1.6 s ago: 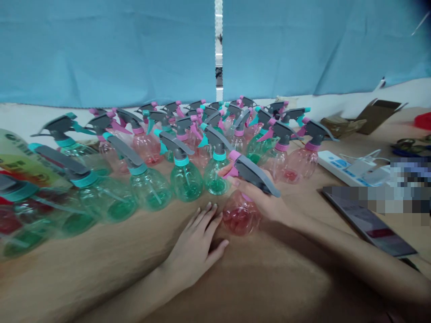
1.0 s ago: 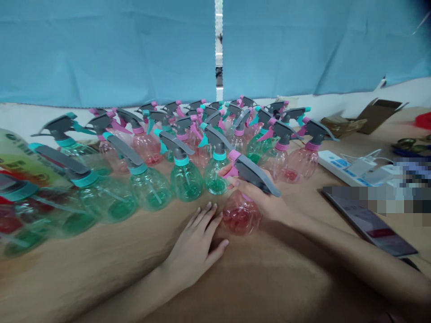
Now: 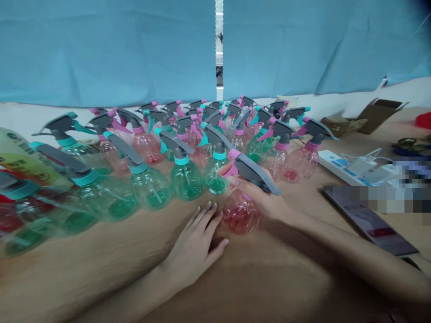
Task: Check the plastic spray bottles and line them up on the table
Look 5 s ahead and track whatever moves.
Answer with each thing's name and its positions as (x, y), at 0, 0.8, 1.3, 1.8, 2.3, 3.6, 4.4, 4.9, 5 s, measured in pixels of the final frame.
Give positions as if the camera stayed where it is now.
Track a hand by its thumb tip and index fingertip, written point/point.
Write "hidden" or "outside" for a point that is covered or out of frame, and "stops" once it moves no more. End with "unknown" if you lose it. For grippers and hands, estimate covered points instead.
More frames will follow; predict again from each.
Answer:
pink spray bottle with grey trigger head: (244, 198) (249, 201) (246, 202) (244, 204) (249, 203) (253, 161) (252, 155) stops
pink spray bottle with grey trigger head: (278, 156) (278, 156) (278, 156) (278, 156) (278, 156) (278, 156) (276, 153) (285, 157) (288, 156)
left hand: (226, 241)/(223, 216) (226, 240)/(222, 215) (226, 240)/(223, 216) (225, 240)/(222, 215) (225, 238)/(221, 215) (259, 219)/(256, 200) (259, 216)/(256, 198) stops
right hand: (233, 180)/(226, 174) (235, 178)/(235, 187) (232, 184)/(227, 173) (231, 186)/(229, 169) (244, 217)/(252, 187) (249, 170)/(258, 148) (273, 154)/(282, 141) (278, 157)/(289, 156) (280, 157)/(292, 156)

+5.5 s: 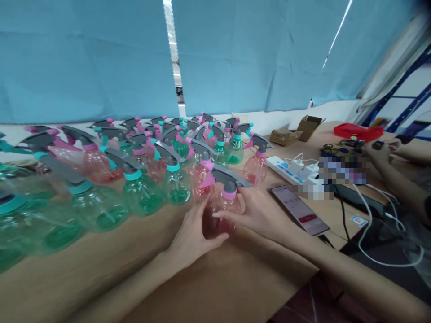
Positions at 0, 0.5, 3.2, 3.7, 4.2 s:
pink spray bottle with grey trigger head: (226, 205) (205, 249) (185, 211) (184, 213) hidden
left hand: (222, 232)/(211, 197) (210, 286)/(213, 236) (182, 264)/(180, 236) stops
right hand: (219, 213)/(227, 199) (176, 266)/(168, 219) (170, 199)/(167, 193) (169, 199)/(167, 194) unknown

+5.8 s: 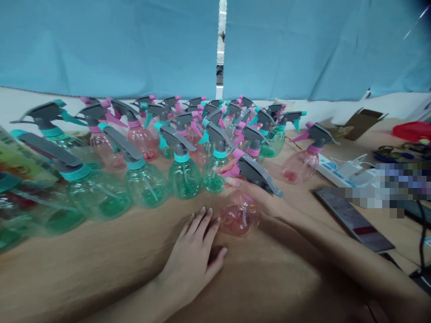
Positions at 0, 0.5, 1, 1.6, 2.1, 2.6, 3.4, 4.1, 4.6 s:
right hand: (231, 183)/(223, 175) (227, 187)/(219, 171) (229, 186)/(221, 165) (229, 186)/(222, 164) (229, 186)/(222, 169) unknown

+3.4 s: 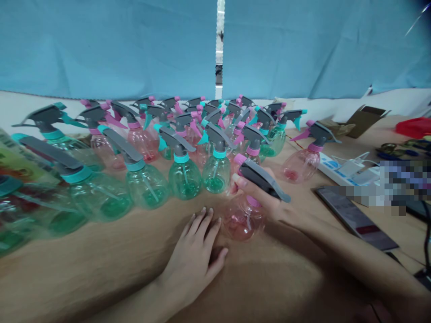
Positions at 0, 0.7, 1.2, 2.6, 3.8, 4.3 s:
right hand: (235, 182)/(236, 192) (230, 191)/(218, 177) (229, 188)/(218, 178) (230, 192)/(230, 192) (233, 182)/(234, 193) (229, 186)/(222, 172)

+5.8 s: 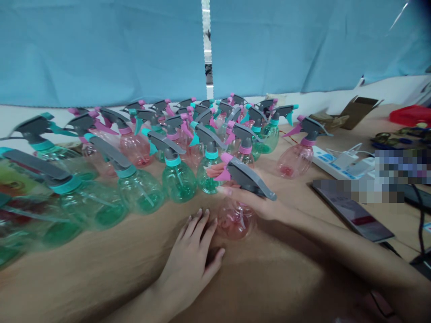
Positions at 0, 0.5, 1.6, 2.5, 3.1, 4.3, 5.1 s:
pink spray bottle with grey trigger head: (239, 203) (239, 204) (239, 210) (283, 192) (272, 153) (269, 150) (269, 150)
pink spray bottle with grey trigger head: (300, 152) (300, 152) (300, 152) (300, 152) (300, 152) (298, 148) (302, 172)
left hand: (219, 248)/(217, 223) (219, 249)/(217, 222) (220, 249)/(217, 223) (223, 243)/(223, 222) (274, 224)/(272, 205) (289, 203)/(288, 190) (281, 204)/(274, 189)
right hand: (221, 192)/(211, 168) (221, 192)/(210, 177) (220, 197)/(218, 190) (276, 204)/(281, 185) (266, 155)/(274, 142) (306, 141)/(311, 133) (310, 158)/(307, 150)

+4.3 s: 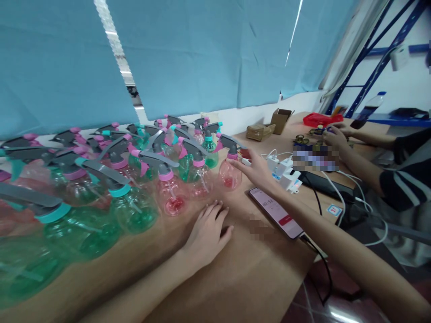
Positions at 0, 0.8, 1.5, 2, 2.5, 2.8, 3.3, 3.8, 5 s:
pink spray bottle with grey trigger head: (231, 166) (228, 195) (190, 245) (184, 245) (173, 249) (173, 249) (170, 252) (167, 255) (162, 254)
left hand: (229, 225)/(229, 210) (213, 233)/(206, 218) (195, 283)/(176, 230) (174, 298)/(168, 241) (156, 294)/(155, 250) (157, 296)/(157, 254) stops
right hand: (230, 162)/(237, 152) (222, 184)/(223, 174) (165, 256)/(166, 222) (154, 246)/(124, 233) (155, 245)/(133, 244) (159, 245)/(134, 239) (152, 246)/(127, 245) (136, 246)/(129, 242) (121, 252)/(112, 238)

